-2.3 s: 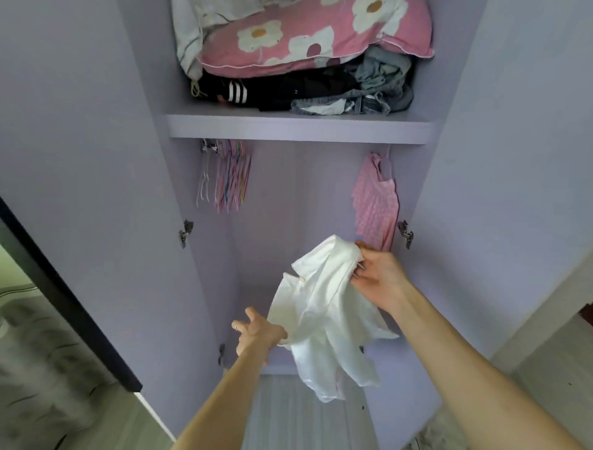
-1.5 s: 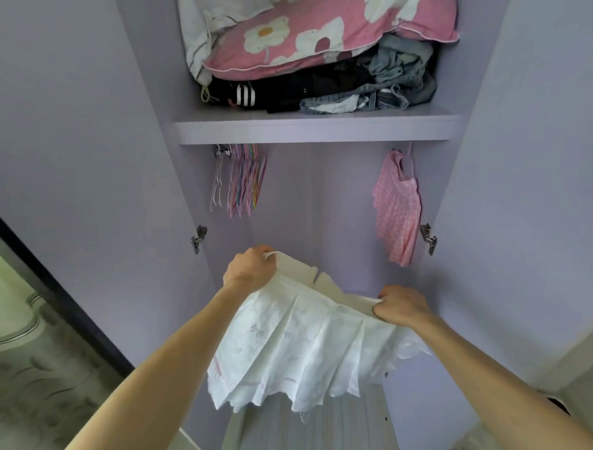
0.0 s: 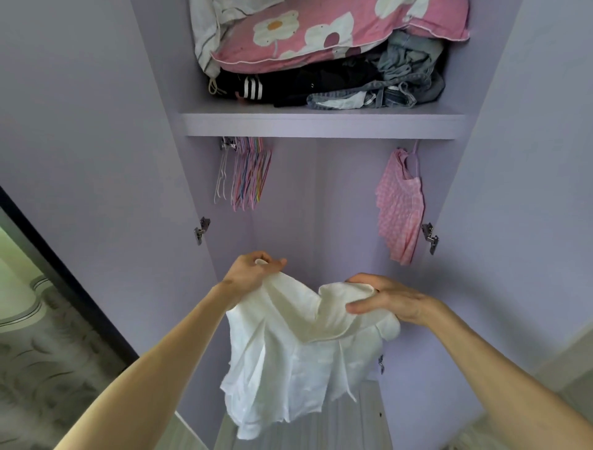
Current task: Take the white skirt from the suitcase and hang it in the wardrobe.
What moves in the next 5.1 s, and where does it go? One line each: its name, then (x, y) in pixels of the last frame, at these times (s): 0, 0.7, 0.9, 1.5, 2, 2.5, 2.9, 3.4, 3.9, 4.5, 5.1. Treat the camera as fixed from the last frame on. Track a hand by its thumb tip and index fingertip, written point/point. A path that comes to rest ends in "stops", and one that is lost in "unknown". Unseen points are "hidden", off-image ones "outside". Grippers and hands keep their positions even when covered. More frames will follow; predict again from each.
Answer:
white pleated skirt: (301, 348) (310, 356) (318, 357) (247, 295) (191, 234) (185, 252) (177, 253) (214, 259) (336, 348) (327, 354) (354, 331)
coral wire hanger: hidden hidden hidden hidden (256, 167) (251, 166) (262, 160) (278, 183) (330, 239) (415, 288) (410, 277)
left hand: (285, 261)/(272, 273) (336, 321)/(311, 265) (313, 302)/(302, 301) (241, 240)/(242, 238) (183, 181)/(190, 159) (182, 185)/(183, 167) (168, 193)/(173, 201) (216, 204)/(223, 206) (316, 254)/(324, 262) (377, 287)/(363, 290) (361, 274)/(348, 263)
right hand: (345, 309)/(342, 296) (320, 290)/(325, 288) (325, 289)/(332, 284) (274, 234)/(278, 237) (254, 180)/(267, 179) (254, 176)/(258, 186) (275, 164)/(277, 168) (299, 179)/(295, 198) (377, 268)/(388, 289) (432, 271)/(431, 280) (396, 267)/(395, 263)

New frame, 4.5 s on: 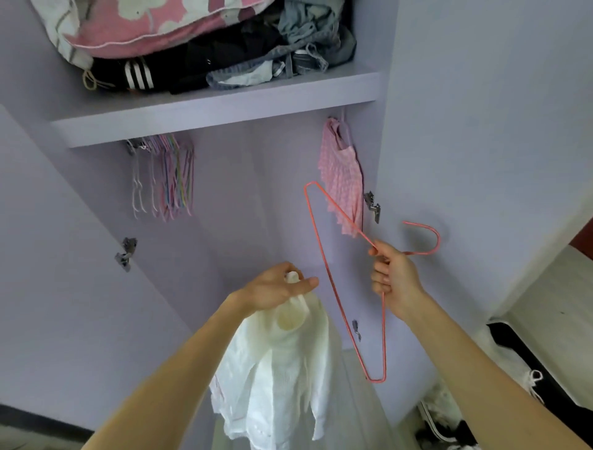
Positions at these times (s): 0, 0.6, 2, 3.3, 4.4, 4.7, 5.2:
white pleated skirt: (276, 366) (304, 330) (251, 303) (292, 308) (282, 307) (307, 299) (345, 262)
coral wire hanger: (357, 269) (349, 260) (343, 160) (288, 208) (264, 230) (273, 209) (297, 156)
left hand: (317, 278)/(305, 284) (299, 269)/(285, 258) (257, 207)/(265, 218) (249, 212)/(243, 220) (267, 205)/(259, 225) (281, 192)/(277, 204) (254, 122)/(249, 88)
right hand: (372, 246)/(371, 257) (335, 251)/(333, 247) (373, 172)/(376, 189) (306, 191)/(311, 196) (320, 248)/(331, 258) (323, 240)/(337, 242) (328, 186)/(323, 193)

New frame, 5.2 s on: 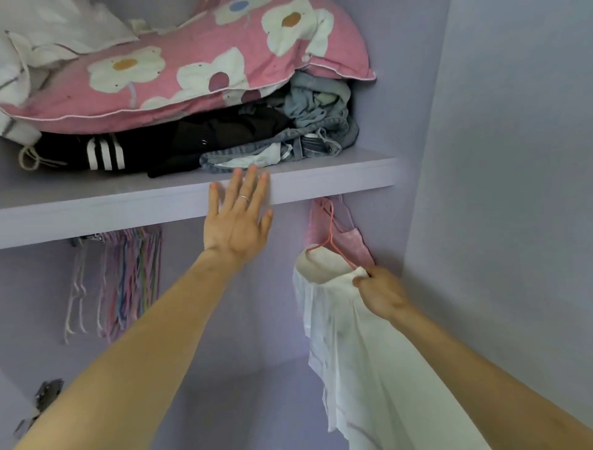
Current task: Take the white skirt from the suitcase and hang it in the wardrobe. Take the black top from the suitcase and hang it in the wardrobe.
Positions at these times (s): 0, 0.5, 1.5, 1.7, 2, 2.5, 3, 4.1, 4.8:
white pleated skirt: (366, 357) (335, 271) (343, 265) (339, 269) (333, 272) (328, 257) stops
coral wire hanger: (334, 251) (328, 197) (328, 191) (324, 195) stops
left hand: (267, 207)/(261, 170) (266, 197)/(265, 168) (262, 200)/(259, 173) (260, 205)/(257, 174) (266, 228)/(266, 187) (378, 396)/(383, 350) outside outside outside
right hand: (360, 278)/(354, 287) (331, 230)/(330, 231) (329, 234)/(336, 223) (333, 246)/(333, 229) (338, 251)/(340, 234) (472, 446)/(457, 401) outside outside outside

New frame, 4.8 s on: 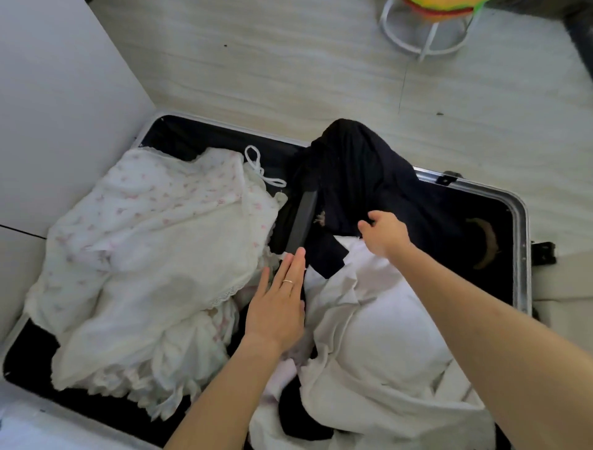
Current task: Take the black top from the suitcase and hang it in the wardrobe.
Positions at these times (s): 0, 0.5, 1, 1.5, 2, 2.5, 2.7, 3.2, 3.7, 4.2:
black long-sleeved top: (361, 186) (485, 135) hidden hidden hidden hidden hidden hidden hidden hidden
left hand: (297, 297)/(298, 255) (307, 295)/(300, 228) unknown
right hand: (361, 221)/(369, 213) outside unknown

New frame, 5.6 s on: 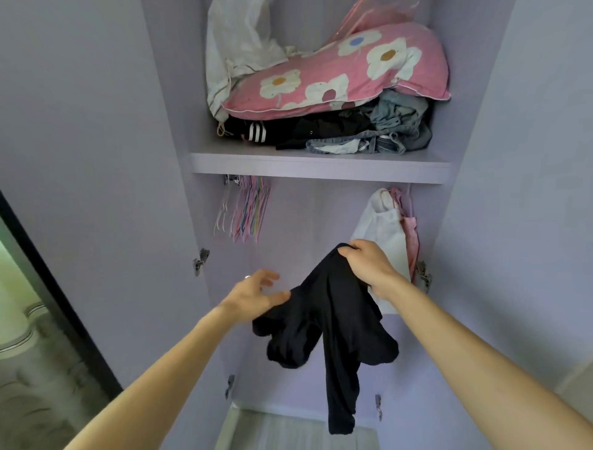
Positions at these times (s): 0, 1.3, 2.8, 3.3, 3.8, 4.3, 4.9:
black long-sleeved top: (334, 320) (320, 326) (348, 343) (330, 354) (315, 355) (312, 360) (277, 339)
left hand: (290, 296)/(277, 279) (330, 222)/(338, 229) (290, 233)/(290, 233) (273, 281)/(270, 288) (281, 279)/(270, 282) (323, 292)/(307, 270) (286, 286)/(272, 294)
right hand: (341, 248)/(346, 261) (351, 303)/(353, 290) (405, 299)/(393, 291) (392, 282)/(387, 282) (383, 284)/(401, 299) (341, 281)/(345, 295) (288, 266)/(287, 274)

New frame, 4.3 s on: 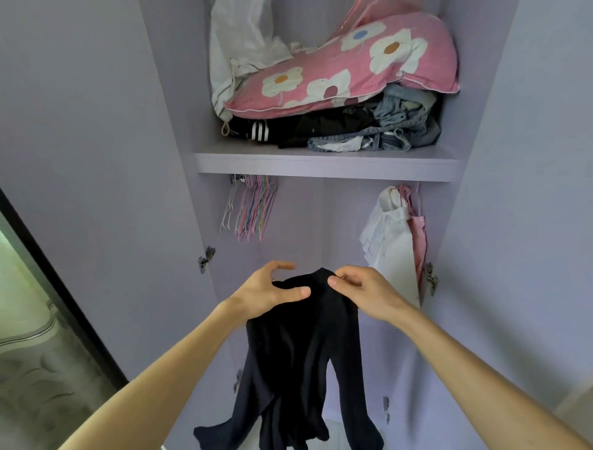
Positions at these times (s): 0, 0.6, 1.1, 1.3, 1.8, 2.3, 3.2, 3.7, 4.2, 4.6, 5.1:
black long-sleeved top: (298, 357) (264, 336) (173, 289) (166, 274) (166, 280) (163, 282) (286, 353) (338, 365) (318, 333) (334, 330) (308, 326)
pink plastic hanger: hidden hidden (248, 199) (248, 199) (254, 206) (251, 205) (286, 259) (408, 307) (401, 305) (410, 298) (404, 255)
left hand: (310, 289)/(298, 268) (275, 283)/(260, 291) (169, 233)/(181, 224) (157, 212)/(161, 204) (170, 209)/(171, 185) (157, 215)/(162, 213) (289, 275)/(295, 285) (348, 295)/(349, 298) (311, 283)/(311, 275) (283, 265)/(289, 268) (341, 242)/(342, 245)
right hand: (330, 279)/(334, 292) (277, 263)/(277, 271) (252, 234)/(254, 235) (257, 220)/(266, 220) (258, 226)/(261, 233) (265, 214)/(268, 219) (335, 311)/(332, 333) (417, 273)/(418, 286) (387, 282)/(386, 292) (387, 291)/(395, 292) (451, 234)/(436, 254)

